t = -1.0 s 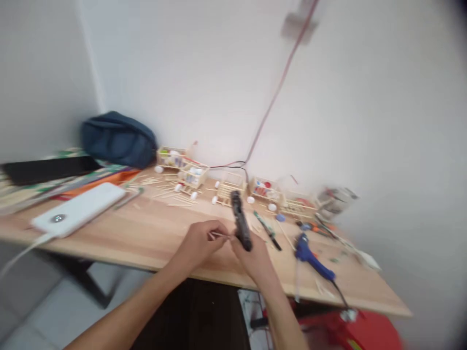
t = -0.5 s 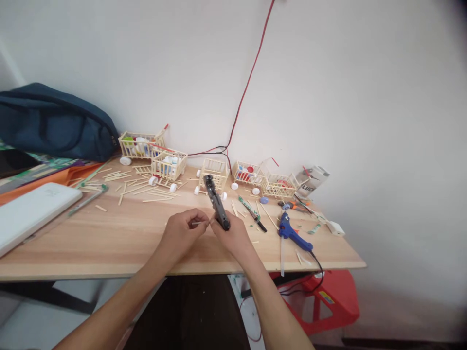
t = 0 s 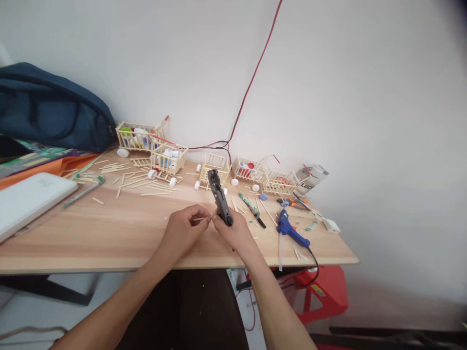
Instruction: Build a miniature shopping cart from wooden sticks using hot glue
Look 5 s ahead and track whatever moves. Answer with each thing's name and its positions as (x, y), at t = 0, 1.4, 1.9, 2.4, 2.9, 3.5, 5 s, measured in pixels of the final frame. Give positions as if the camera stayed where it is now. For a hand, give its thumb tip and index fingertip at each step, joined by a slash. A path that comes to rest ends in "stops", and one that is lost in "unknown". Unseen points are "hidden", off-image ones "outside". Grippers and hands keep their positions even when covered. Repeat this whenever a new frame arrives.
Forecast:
dark gray pipe cutter: (220, 197) (223, 212) (223, 213) (223, 213) (222, 212) (221, 213) (231, 223)
thin wooden stick: (204, 218) (208, 203) (209, 204) (211, 204) (213, 205) (212, 206) (218, 214)
left hand: (211, 218)/(211, 221) (212, 204)/(207, 208) (210, 205)/(209, 208) (212, 204)/(212, 209) (211, 209)/(211, 212) (210, 211)/(213, 211) (214, 218)/(220, 225)
right hand: (215, 217)/(216, 220) (224, 228)/(225, 234) (224, 228)/(226, 236) (225, 228)/(226, 237) (226, 230)/(224, 239) (226, 230)/(225, 242) (231, 235)/(242, 252)

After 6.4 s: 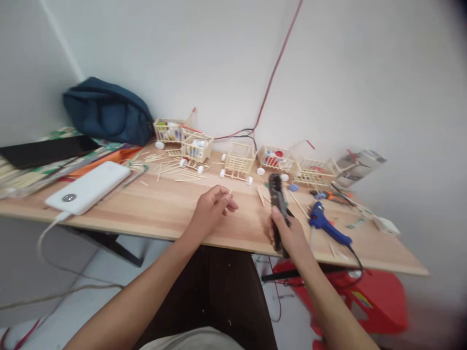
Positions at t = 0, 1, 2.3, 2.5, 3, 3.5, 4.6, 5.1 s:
dark gray pipe cutter: (278, 206) (272, 205) (274, 206) (275, 205) (275, 206) (276, 205) (243, 180) (236, 186)
thin wooden stick: (229, 195) (211, 201) stops
pair of short wooden sticks: hidden hidden hidden hidden (156, 163) (165, 180) (230, 203) (231, 207)
left hand: (230, 195)/(229, 199) (142, 159)/(147, 158) (158, 159)/(160, 156) (157, 156)/(158, 156) (162, 166)/(157, 163) (168, 187)/(168, 188) (235, 208)/(231, 213) (230, 210)/(232, 215)
right hand: (269, 208)/(270, 228) (265, 206)/(259, 215) (267, 207)/(260, 215) (268, 207)/(260, 215) (268, 208)/(261, 216) (269, 208)/(260, 217) (232, 197)/(234, 199) (235, 204)/(236, 206)

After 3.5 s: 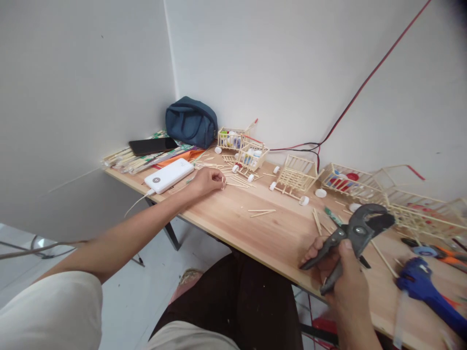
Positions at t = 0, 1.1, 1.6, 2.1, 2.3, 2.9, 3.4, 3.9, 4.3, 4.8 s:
dark gray pipe cutter: (352, 239) (305, 198) (295, 202) (293, 202) (291, 201) (307, 197) (309, 198) (310, 205) (328, 250) (344, 259)
pair of short wooden sticks: (223, 180) (284, 218) (284, 224) (284, 224) (283, 224) (291, 224) (290, 226) (288, 222) (313, 234) (326, 244)
left hand: (224, 187)/(224, 187) (291, 226)/(284, 229) (282, 226)/(283, 232) (281, 227)/(285, 231) (280, 226)/(283, 232) (293, 232)/(294, 237) (293, 240)/(291, 244) (297, 229)/(288, 235) (323, 245)/(313, 250) (336, 254)/(325, 258)
right hand: (340, 240)/(322, 247) (289, 213)/(288, 216) (290, 222)/(290, 224) (286, 220)/(296, 233) (286, 222)/(290, 225) (295, 218)/(300, 224) (294, 217)/(300, 223) (296, 220)/(301, 231) (343, 270)/(337, 292) (353, 281)/(350, 294)

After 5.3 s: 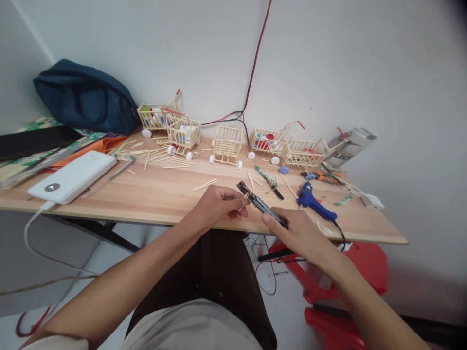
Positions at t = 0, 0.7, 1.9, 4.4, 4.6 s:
dark gray pipe cutter: (260, 203) (267, 218) (308, 190) (336, 202) (336, 202)
pair of short wooden sticks: (246, 197) (254, 212) (249, 205) (227, 191) (227, 190)
left hand: (252, 203)/(248, 209) (263, 215)/(257, 222) (256, 210)/(252, 215) (233, 188)/(228, 197) (233, 187)/(229, 197)
right hand: (262, 217)/(277, 232) (270, 227)/(274, 243) (308, 200)/(319, 223) unknown

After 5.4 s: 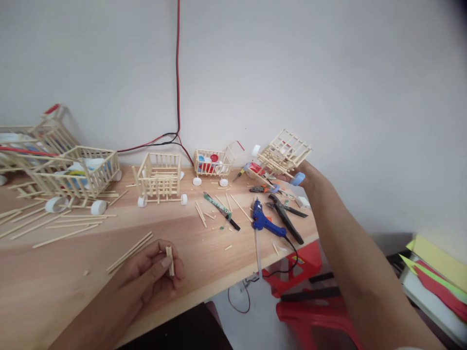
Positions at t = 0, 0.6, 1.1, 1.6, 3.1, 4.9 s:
miniature stick cart with blue wheel: (283, 156) (260, 171) (248, 175) stops
thin wooden stick: (129, 251) (129, 251) (129, 251) hidden hidden (144, 243)
pair of short wooden sticks: (170, 261) (165, 265) (164, 265) (156, 253) (135, 229) hidden
left hand: (175, 258)/(175, 265) (174, 260)/(174, 261) (174, 260)/(171, 264) (165, 254)/(167, 258) (141, 236)/(141, 242) (128, 253)/(129, 255)
right hand: (280, 157)/(274, 157) (278, 160)/(270, 166) (264, 167)/(259, 175) (285, 166)/(278, 174) (144, 214)/(142, 220) unknown

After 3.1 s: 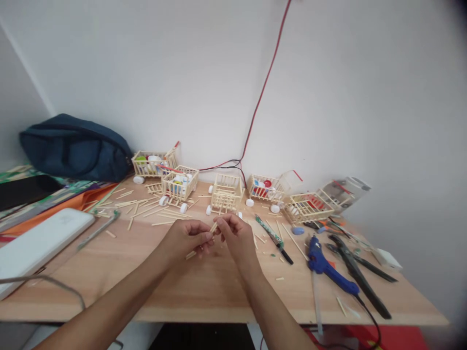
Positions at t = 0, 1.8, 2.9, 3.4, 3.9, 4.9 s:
thin wooden stick: hidden (208, 243) (201, 238) stops
pair of short wooden sticks: (214, 228) hidden (225, 236) (227, 241) stops
left hand: (217, 235)/(213, 240) (201, 246)/(200, 248) (210, 237)/(206, 235) (210, 234)/(205, 233) stops

